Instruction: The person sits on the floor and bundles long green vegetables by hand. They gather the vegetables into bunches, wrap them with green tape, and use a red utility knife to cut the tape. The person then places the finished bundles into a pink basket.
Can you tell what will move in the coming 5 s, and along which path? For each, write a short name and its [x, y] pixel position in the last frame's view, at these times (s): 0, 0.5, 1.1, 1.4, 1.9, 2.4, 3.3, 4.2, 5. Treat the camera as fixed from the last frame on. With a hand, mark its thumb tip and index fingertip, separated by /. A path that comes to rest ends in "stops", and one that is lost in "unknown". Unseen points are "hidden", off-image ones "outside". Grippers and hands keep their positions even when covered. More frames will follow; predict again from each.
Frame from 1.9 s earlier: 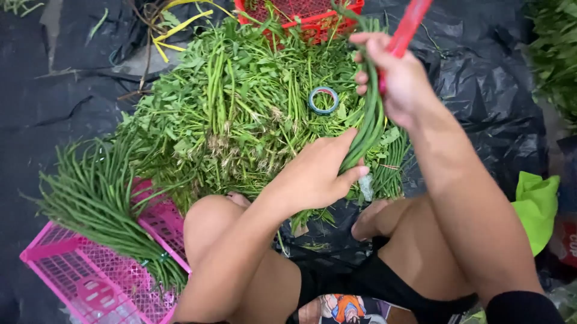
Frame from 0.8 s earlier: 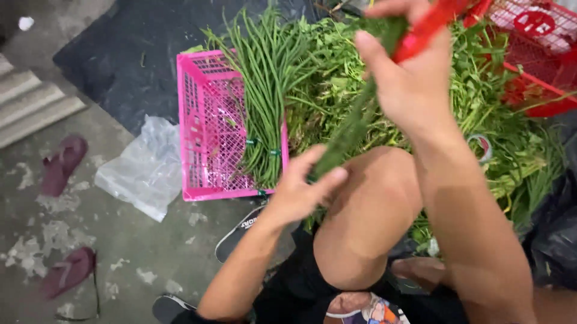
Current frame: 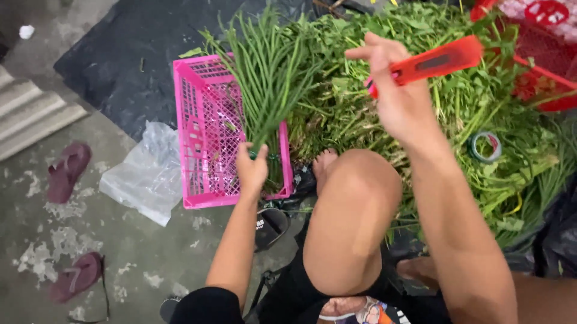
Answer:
taped bundle of long beans: [266, 112] [265, 106] [263, 93] stops
red utility knife: [426, 65] [499, 100] outside outside [534, 185] [512, 185] stops
loose bunch of long beans: hidden hidden hidden hidden hidden hidden hidden outside [558, 157]
left hand: [263, 148]/[259, 147] [268, 162]/[254, 157] outside [564, 174]/outside [507, 162]/[512, 166] [504, 162]/[509, 156] [497, 167]/[501, 155] outside [546, 165]/[524, 170]
right hand: [380, 54]/[350, 58] [435, 74]/[405, 75] [537, 160]/[536, 163] [564, 181]/[564, 185] [479, 188]/[499, 191] [409, 193]/[413, 205] [487, 197]/[475, 195] [450, 218]/[437, 222] [396, 221]/[384, 221]

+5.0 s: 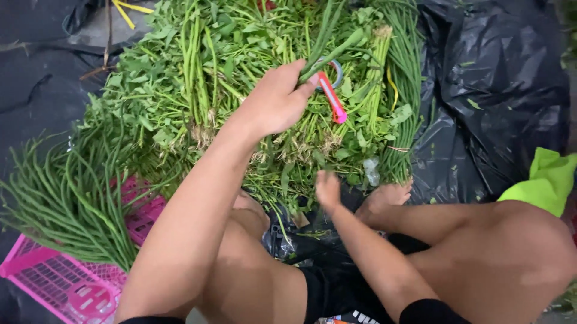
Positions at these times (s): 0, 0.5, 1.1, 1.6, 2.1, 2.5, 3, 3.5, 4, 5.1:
loose bunch of long beans: [316, 61] [316, 65] [321, 77] [313, 63] [301, 61] [308, 62] [336, 52] [363, 72] [378, 77] [526, 36]
left hand: [313, 78]/[307, 95] [313, 82]/[307, 100] [311, 92]/[312, 85] [317, 76]/[312, 87] [321, 38]/[331, 60] [330, 41]/[342, 50] [345, 66]/[346, 70] [334, 44]/[359, 56] [346, 58]/[348, 99] outside/[221, 4]
right hand: [322, 171]/[317, 178] [344, 172]/[358, 172] [343, 162]/[350, 165] [371, 101]/[362, 100] [344, 49]/[330, 58] [330, 88]/[332, 112] [364, 45]/[358, 38] [415, 12]/[403, 25] [382, 36]/[365, 19] outside

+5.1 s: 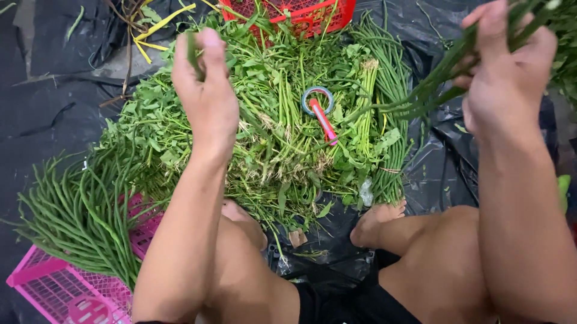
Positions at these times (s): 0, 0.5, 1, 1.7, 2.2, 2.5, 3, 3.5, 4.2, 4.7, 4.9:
loose bunch of long beans: [455, 63] [355, 98] [361, 95] [351, 100] [358, 113] [356, 104] [361, 95] [361, 96] [358, 106] [357, 100] [353, 98]
left hand: [212, 34]/[224, 44] [327, 84]/[349, 100] [343, 104]/[354, 119] [336, 106]/[333, 123] [316, 86]/[328, 90] [340, 111]/[347, 117] [340, 112]/[345, 127] [336, 108]/[347, 110] [327, 95]/[342, 92] [334, 105]/[347, 99] [330, 97]/[343, 95]
right hand: [498, 7]/[470, 31] [345, 91]/[337, 88] [347, 87]/[340, 74] [345, 94]/[343, 92] [366, 77]/[348, 74] [351, 91]/[350, 78] [348, 93]/[340, 90] [349, 91]/[343, 86] [353, 83]/[354, 79] [346, 94]/[345, 95] [348, 89]/[350, 72]

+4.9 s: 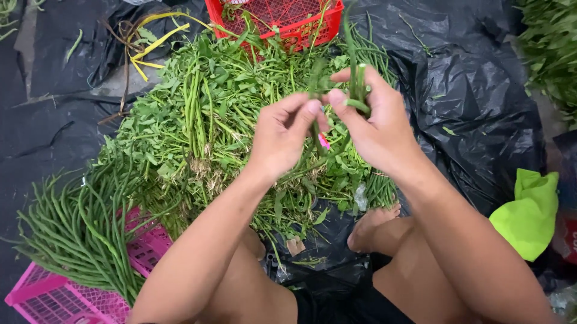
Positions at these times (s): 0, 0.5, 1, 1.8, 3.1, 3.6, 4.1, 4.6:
loose bunch of long beans: [338, 106] [316, 108] [312, 114] [258, 95] [324, 104] [322, 103] [328, 102] [329, 106]
left hand: [317, 106]/[330, 104] [304, 95]/[315, 94] [311, 96]/[318, 96] [235, 67]/[247, 64] [328, 117]/[323, 114] [309, 102]/[314, 111] [315, 113]/[329, 111] [307, 93]/[317, 119]
right hand: [333, 98]/[334, 82] [320, 116]/[327, 122] [318, 119]/[324, 133] [373, 74]/[373, 57] [331, 106]/[329, 90] [325, 113]/[322, 99] [325, 112]/[331, 109] [355, 82]/[344, 92]

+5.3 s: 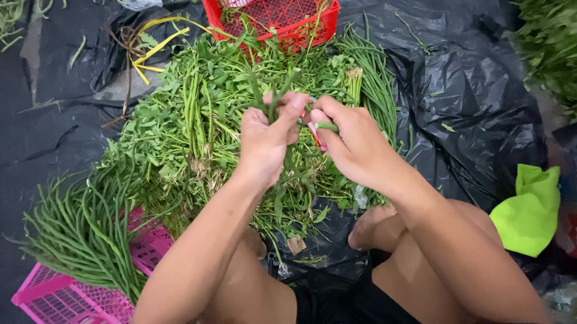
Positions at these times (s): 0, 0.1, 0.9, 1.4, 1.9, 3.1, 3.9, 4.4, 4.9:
loose bunch of long beans: [284, 121] [285, 122] [308, 118] [323, 114] [303, 121] [321, 104] [308, 110] [303, 121] [314, 118]
left hand: [299, 96]/[302, 101] [298, 95]/[301, 101] [300, 108]/[318, 106] [304, 95]/[335, 102] [217, 67]/[244, 81] [314, 111]/[324, 113] [310, 114]/[322, 98] [294, 93]/[311, 106] [304, 95]/[318, 107]
right hand: [321, 117]/[314, 132] [322, 117]/[312, 131] [319, 109]/[311, 125] [327, 103]/[315, 103] [345, 93]/[335, 121] [326, 107]/[336, 89] [320, 112]/[327, 111] [327, 108]/[311, 105] [335, 92]/[311, 91]

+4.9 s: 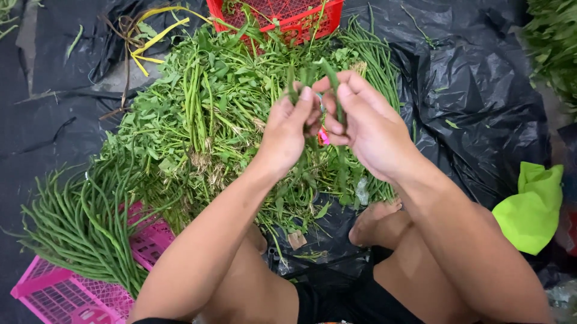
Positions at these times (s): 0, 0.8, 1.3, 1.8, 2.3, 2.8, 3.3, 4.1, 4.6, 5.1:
loose bunch of long beans: [317, 112] [308, 133] [337, 118] [374, 118] [400, 102] [406, 100] [451, 97] [358, 140] [364, 134] [371, 125]
left hand: [307, 89]/[321, 102] [311, 91]/[331, 117] [355, 130]/[352, 123] [348, 151]/[332, 157] [282, 145]/[268, 145] [236, 158]/[229, 161] [196, 155]/[182, 171] [371, 160]/[369, 123] [365, 151]/[357, 160] [366, 147]/[347, 152]
right hand: [340, 86]/[315, 85] [308, 98]/[310, 100] [349, 69]/[329, 105] [481, 27]/[451, 51] [554, 27]/[515, 43] [557, 35]/[550, 55] [562, 34]/[550, 50] [378, 70]/[369, 105] [404, 62]/[389, 88] [435, 46]/[419, 70]

